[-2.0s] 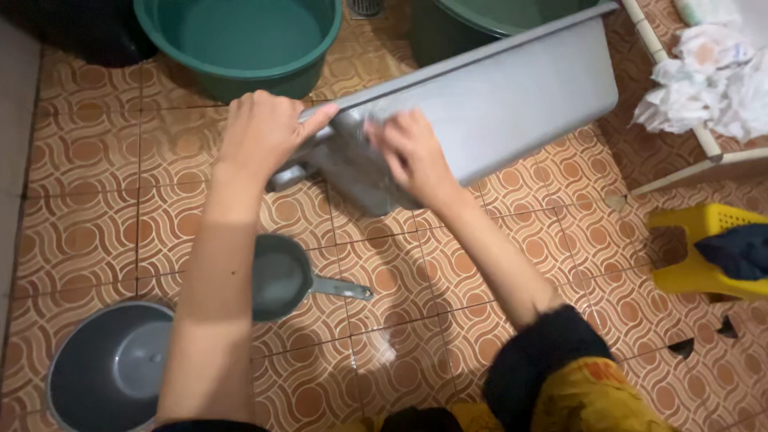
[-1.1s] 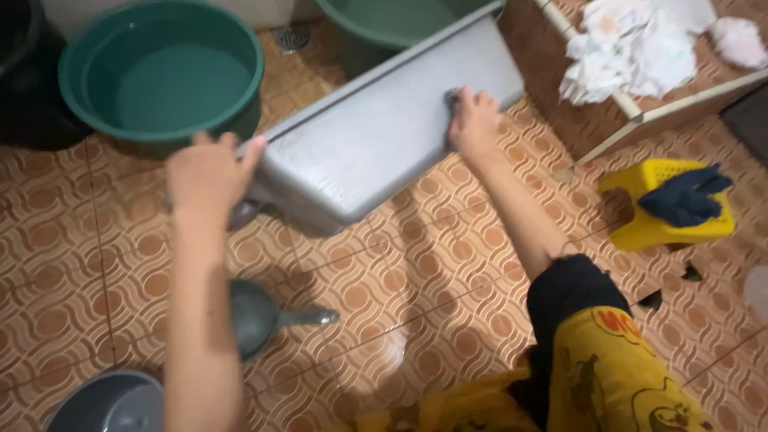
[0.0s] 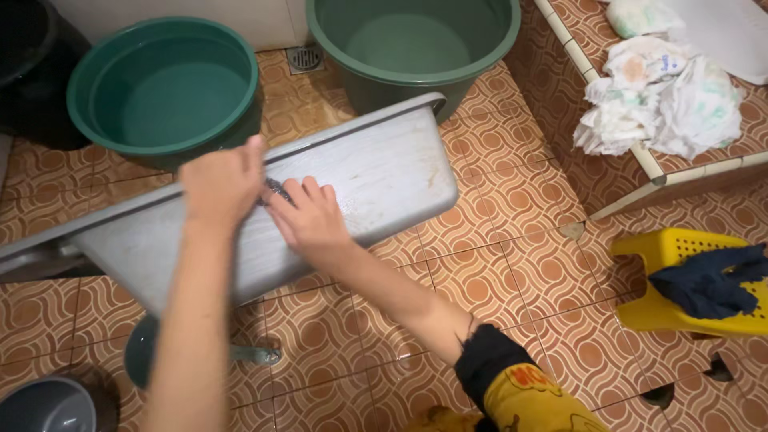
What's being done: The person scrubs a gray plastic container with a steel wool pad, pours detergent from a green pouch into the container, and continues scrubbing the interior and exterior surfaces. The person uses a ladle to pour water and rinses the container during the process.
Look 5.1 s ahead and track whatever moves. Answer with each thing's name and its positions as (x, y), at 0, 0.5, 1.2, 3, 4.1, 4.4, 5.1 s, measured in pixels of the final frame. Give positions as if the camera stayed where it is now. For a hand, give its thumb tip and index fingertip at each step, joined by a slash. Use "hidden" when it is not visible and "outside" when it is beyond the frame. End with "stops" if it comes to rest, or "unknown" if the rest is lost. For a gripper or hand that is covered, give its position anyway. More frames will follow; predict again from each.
large gray plastic container: (270, 222) (280, 210) (269, 220) (264, 216) (288, 210) (277, 207) (238, 221)
steel wool pad: (278, 191) (384, 207) (422, 166) (328, 219) (360, 229) (415, 151) (401, 162)
left hand: (256, 138)/(244, 169) (288, 135)/(267, 149) (280, 138)/(264, 154) (271, 140)/(263, 165) (267, 144)/(262, 163) (271, 135)/(263, 158) (316, 133)/(300, 159)
right hand: (280, 201)/(273, 183) (407, 211)/(389, 194) (428, 178)/(419, 165) (346, 210)/(354, 226) (380, 229)/(364, 225) (411, 165)/(409, 154) (382, 157)/(399, 156)

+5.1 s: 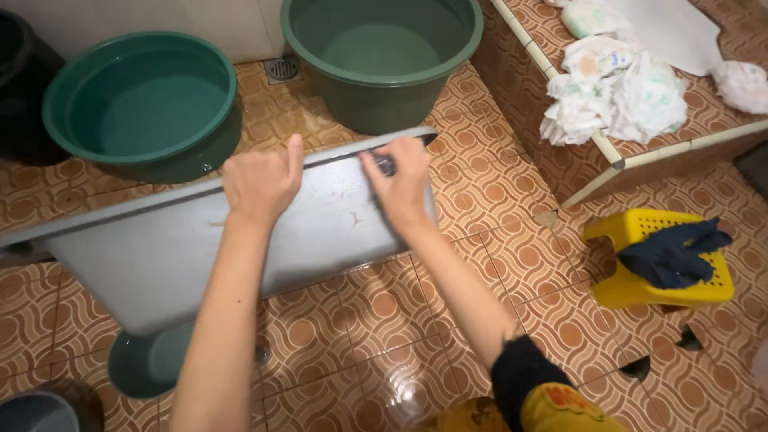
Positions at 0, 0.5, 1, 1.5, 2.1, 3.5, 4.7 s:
large gray plastic container: (228, 234) (234, 234) (284, 230) (288, 225) (260, 217) (350, 195) (388, 170)
steel wool pad: (384, 163) (417, 162) (444, 161) (454, 173) (399, 143) (430, 141) (364, 244)
left hand: (300, 142)/(285, 169) (303, 145)/(288, 171) (304, 141)/(289, 168) (304, 142)/(290, 169) (294, 132)/(285, 158) (232, 203)/(195, 209) (318, 173)/(301, 189)
right hand: (366, 160)/(382, 158) (355, 172)/(362, 168) (432, 143)/(441, 146) (440, 166)/(444, 152) (393, 167)/(394, 139) (432, 154)/(439, 129) (366, 255)/(339, 246)

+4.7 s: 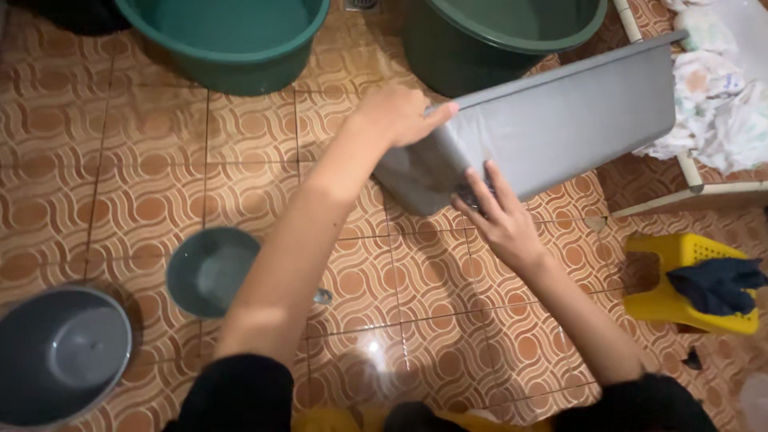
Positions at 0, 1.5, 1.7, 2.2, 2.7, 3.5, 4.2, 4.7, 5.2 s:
large gray plastic container: (528, 126) (581, 126) (567, 130) (554, 134) (548, 130) (558, 132) (584, 164) (540, 193) (483, 206)
steel wool pad: (475, 193) (461, 164) (560, 109) (460, 138) (447, 141) (497, 202) (521, 165) (451, 142) (385, 162)
left hand: (452, 108)/(414, 119) (467, 111)/(434, 125) (468, 108)/(430, 125) (464, 106)/(431, 125) (465, 109)/(425, 125) (413, 149)/(404, 150) (360, 75)/(333, 118) (327, 140)/(328, 170) (307, 202)/(296, 212)
right hand: (471, 205)/(449, 188) (484, 171)/(479, 154) (560, 111)/(562, 103) (446, 148)/(447, 128) (444, 160)/(435, 147) (485, 201)/(496, 188) (501, 173)/(525, 154) (439, 151)/(446, 130) (386, 177)/(379, 163)

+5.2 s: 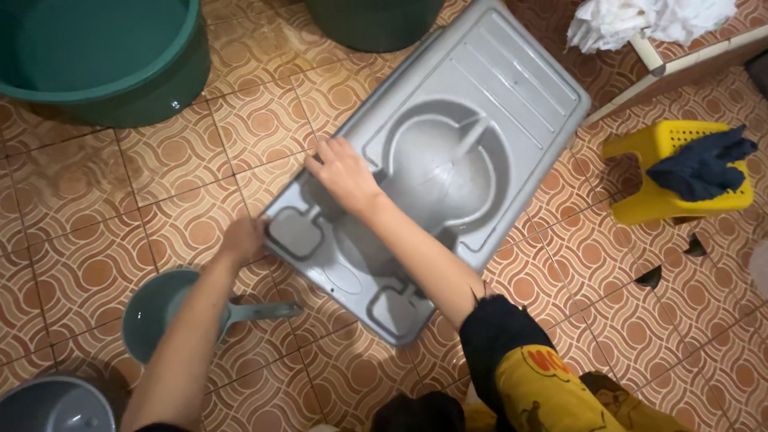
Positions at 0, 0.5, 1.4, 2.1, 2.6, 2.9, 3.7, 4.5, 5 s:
large gray plastic container: (432, 174) (437, 177) (458, 161) stops
steel wool pad: (317, 156) (298, 189) (100, 290) (262, 245) (404, 178) (357, 211) (110, 386) outside outside
round gray bowl: (54, 407) (54, 407) outside hidden (384, 111) (417, 104) (142, 307) outside outside
left hand: (264, 216)/(258, 229) (255, 230)/(253, 231) outside (108, 228)/(112, 226) (392, 171)/(381, 155) (414, 175)/(400, 161) (156, 263)/(172, 267) outside outside
right hand: (324, 172)/(312, 159) (325, 191)/(318, 169) (225, 221)/(225, 199) (329, 212)/(317, 192) (415, 147)/(407, 142) (411, 157)/(404, 135) (239, 188)/(223, 151) outside outside

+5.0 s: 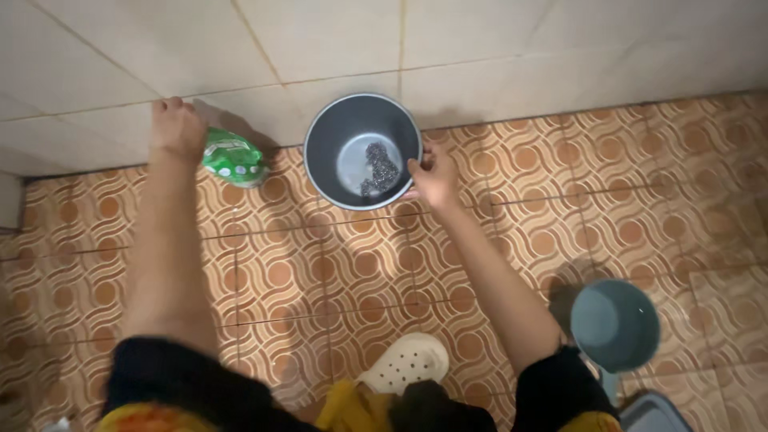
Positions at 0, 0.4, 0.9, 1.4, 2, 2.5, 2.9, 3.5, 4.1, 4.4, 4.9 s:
steel wool pad: (379, 170) (491, 237) (640, 392) hidden hidden hidden hidden hidden hidden hidden hidden
round gray bowl: (362, 151) (484, 216) outside stops
green detergent pouch: (228, 156) (353, 166) outside outside outside outside outside outside outside outside outside
left hand: (200, 129)/(197, 128) (341, 131)/(339, 124) outside outside outside outside outside outside outside outside outside
right hand: (414, 163)/(418, 149) (518, 229)/(530, 217) (653, 320)/(706, 301) outside outside outside outside outside outside outside outside

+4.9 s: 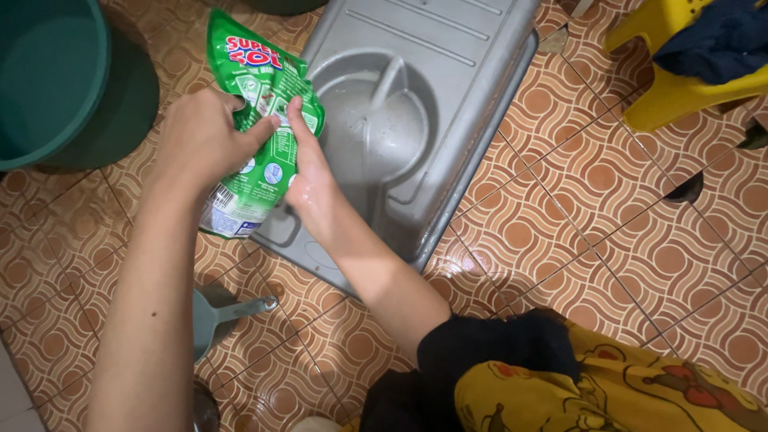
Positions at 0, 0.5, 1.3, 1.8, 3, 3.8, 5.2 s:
green detergent pouch: (258, 130) (262, 133) (290, 199) (221, 318) (292, 334) (356, 162) (140, 236)
left hand: (274, 125)/(240, 130) (274, 133)/(251, 114) (301, 201)/(284, 189) (232, 304)/(211, 316) (304, 325)/(285, 308) (368, 156)/(336, 168) (59, 230)/(77, 229)
right hand: (298, 99)/(259, 102) (292, 108)/(262, 115) (321, 177)/(288, 177) (248, 276)/(223, 287) (331, 292)/(295, 302) (390, 120)/(351, 125) (233, 202)/(247, 185)

